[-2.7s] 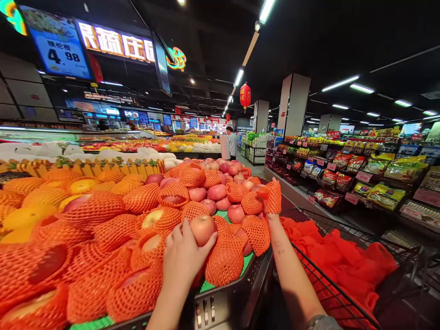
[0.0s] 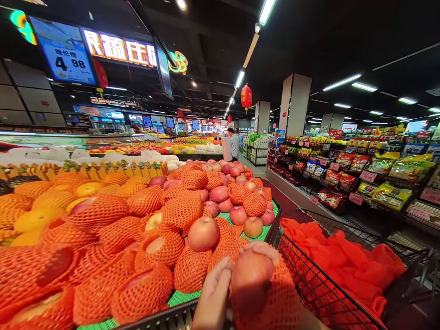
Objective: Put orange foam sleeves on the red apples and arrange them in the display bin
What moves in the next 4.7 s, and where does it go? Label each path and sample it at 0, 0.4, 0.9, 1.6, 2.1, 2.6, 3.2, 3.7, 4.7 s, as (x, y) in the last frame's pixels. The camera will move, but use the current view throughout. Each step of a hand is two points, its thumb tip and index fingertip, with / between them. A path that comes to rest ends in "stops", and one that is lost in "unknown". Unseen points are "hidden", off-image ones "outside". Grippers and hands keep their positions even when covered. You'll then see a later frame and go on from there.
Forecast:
red apple: (252, 278) (248, 280) (230, 283) (232, 272) (248, 263) (272, 249) (240, 244) (253, 242) (253, 242)
orange foam net sleeve: (274, 296) (274, 287) (242, 283) (244, 257) (256, 261) (273, 248) (241, 243) (253, 242) (253, 242)
left hand: (228, 260)/(231, 261) (243, 290)/(240, 279) (205, 259)/(213, 254) (232, 278)/(217, 260) (242, 282)/(223, 258) (246, 302)/(260, 276) (233, 270)/(231, 251) (190, 237)/(187, 223) (226, 270)/(230, 253)

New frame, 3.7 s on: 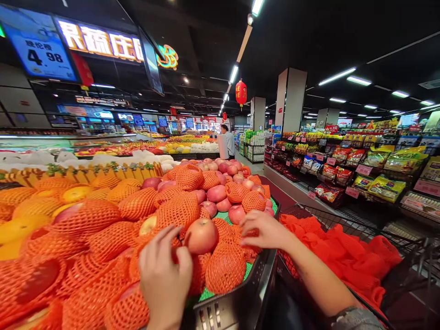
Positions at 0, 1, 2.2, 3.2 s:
red apple: (201, 237) (201, 237) (241, 315) (228, 307)
left hand: (187, 241)/(183, 226) (227, 273)/(230, 256) (227, 281)/(217, 249) (227, 301)/(223, 257)

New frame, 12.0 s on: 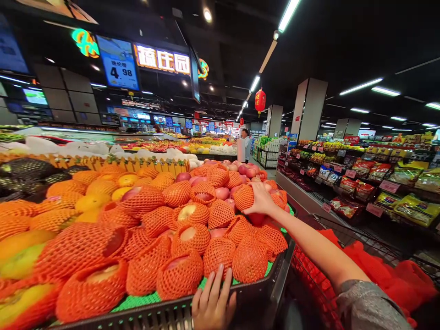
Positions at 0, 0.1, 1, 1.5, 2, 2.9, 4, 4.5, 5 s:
red apple in orange foam sleeve: (221, 214) (221, 214) (221, 214) (218, 214) (219, 214) (218, 220) hidden (220, 211) (223, 199)
left hand: (232, 286)/(230, 269) (231, 286)/(231, 270) (231, 288)/(233, 268) (232, 289)/(231, 266) (231, 290)/(229, 271) (230, 288)/(228, 272) (230, 288)/(228, 273) (229, 288)/(229, 270) (224, 278)/(217, 262)
right hand: (243, 211)/(247, 188) (240, 210)/(244, 190) (247, 217)/(243, 200) (210, 224)/(214, 203) (218, 227)/(219, 202) (210, 207)/(213, 204) unknown

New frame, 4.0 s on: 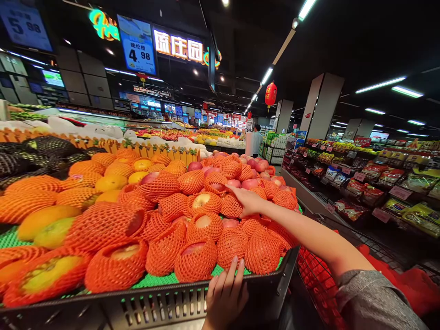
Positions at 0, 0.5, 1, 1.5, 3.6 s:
red apple in orange foam sleeve: hidden (233, 204) (238, 191) (257, 246) (278, 285)
left hand: (242, 279)/(243, 264) (241, 278)/(242, 262) (238, 269)/(235, 253) unknown

